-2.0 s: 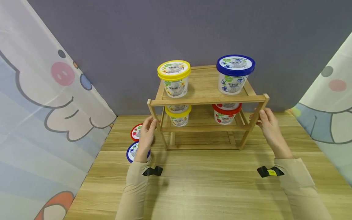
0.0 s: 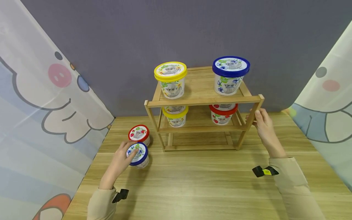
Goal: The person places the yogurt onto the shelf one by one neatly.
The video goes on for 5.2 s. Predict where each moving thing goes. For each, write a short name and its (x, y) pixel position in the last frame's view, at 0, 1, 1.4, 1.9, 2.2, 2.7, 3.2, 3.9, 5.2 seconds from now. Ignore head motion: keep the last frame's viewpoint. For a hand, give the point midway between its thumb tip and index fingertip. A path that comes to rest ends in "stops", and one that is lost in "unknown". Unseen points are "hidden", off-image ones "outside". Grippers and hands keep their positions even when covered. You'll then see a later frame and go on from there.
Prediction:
yogurt cup with blue lid: (138, 155) (138, 155) (138, 155) (140, 155) (140, 155) (141, 154) (142, 154) (143, 154) (145, 153)
left hand: (134, 149) (135, 161) (134, 160) (137, 160) (139, 159) (141, 157) (139, 154) (140, 157) (146, 155)

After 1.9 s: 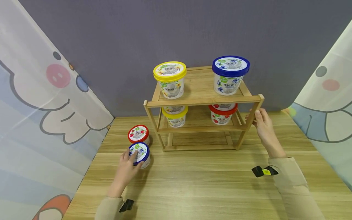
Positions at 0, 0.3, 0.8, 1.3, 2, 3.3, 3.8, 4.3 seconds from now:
left hand: (137, 160) (139, 159) (141, 158) (139, 154) (140, 158) (146, 155) (146, 155) (140, 153)

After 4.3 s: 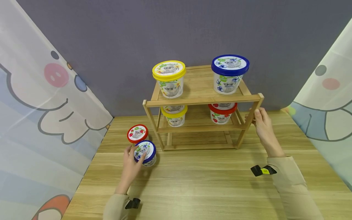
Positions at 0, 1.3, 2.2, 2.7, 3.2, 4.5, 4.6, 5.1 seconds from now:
yogurt cup with blue lid: (145, 153) (145, 153) (146, 152) (151, 150) (162, 149) (197, 147) (200, 146) (209, 145)
left hand: (139, 153) (140, 157) (142, 156) (148, 154) (159, 153) (197, 150) (199, 149) (209, 147)

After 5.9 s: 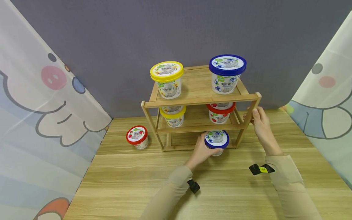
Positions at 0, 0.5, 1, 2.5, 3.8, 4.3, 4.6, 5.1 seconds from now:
left hand: (217, 142) (220, 137) (221, 136) (221, 134) (208, 137) (203, 141) (198, 145) (184, 148)

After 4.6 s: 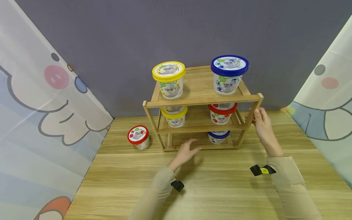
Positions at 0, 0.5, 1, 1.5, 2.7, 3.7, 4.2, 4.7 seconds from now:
left hand: (199, 145) (185, 148) (173, 150) (156, 151) (135, 142) (136, 138) stops

